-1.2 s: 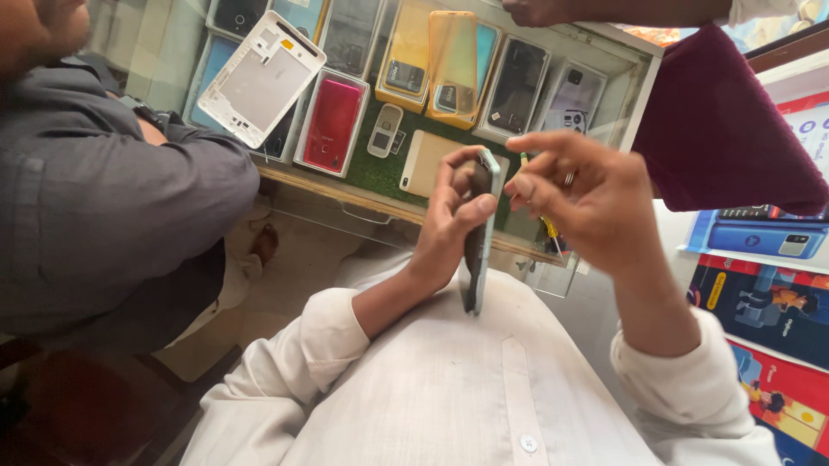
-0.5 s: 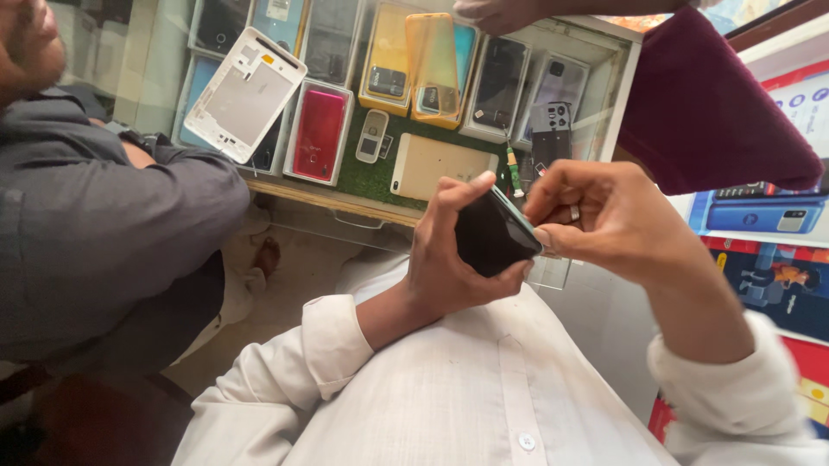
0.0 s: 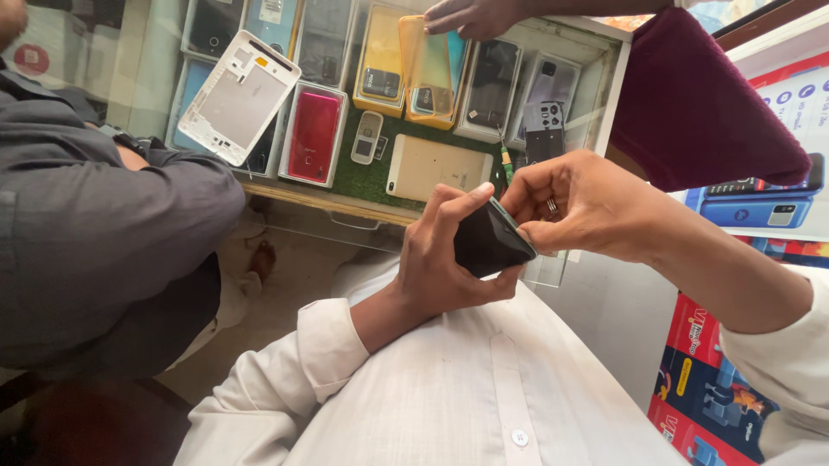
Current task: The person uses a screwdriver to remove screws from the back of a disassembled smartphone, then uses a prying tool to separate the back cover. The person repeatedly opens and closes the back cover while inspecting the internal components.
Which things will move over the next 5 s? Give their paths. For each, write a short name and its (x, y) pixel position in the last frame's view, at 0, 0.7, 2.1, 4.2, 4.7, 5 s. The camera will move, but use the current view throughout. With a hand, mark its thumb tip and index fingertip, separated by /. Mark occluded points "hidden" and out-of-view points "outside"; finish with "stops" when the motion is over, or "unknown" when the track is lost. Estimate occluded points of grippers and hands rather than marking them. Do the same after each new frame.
disassembled smartphone with grey frame: (492, 238) (500, 239) (489, 226) (464, 234) (464, 236) (453, 235)
left hand: (518, 256)/(485, 184) (522, 258)/(500, 185) (514, 237)/(483, 174) (416, 177)/(512, 167) (416, 180)/(513, 167) (398, 168)/(496, 163)
right hand: (511, 240)/(503, 227) (534, 251)/(518, 230) (532, 229)/(506, 216) unknown

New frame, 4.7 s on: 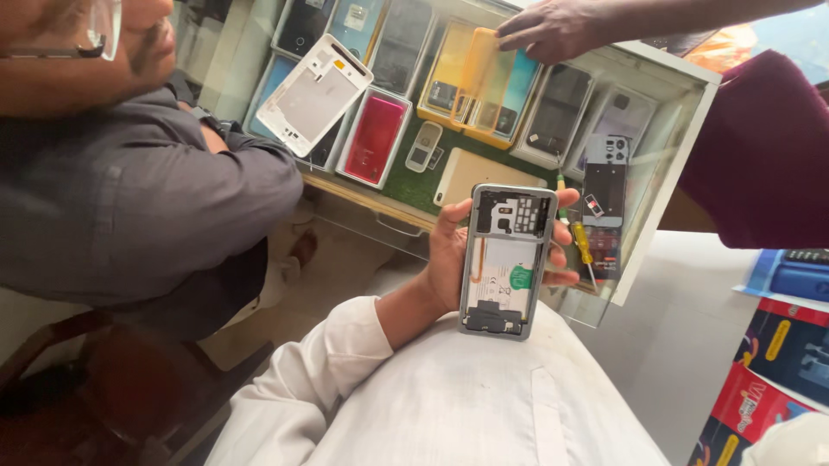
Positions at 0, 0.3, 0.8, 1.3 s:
disassembled smartphone with grey frame: (506, 261) (495, 258) (481, 230) (497, 218)
left hand: (468, 199)/(568, 200) (451, 185)/(551, 193) (425, 180)/(494, 168) (442, 172)/(504, 151)

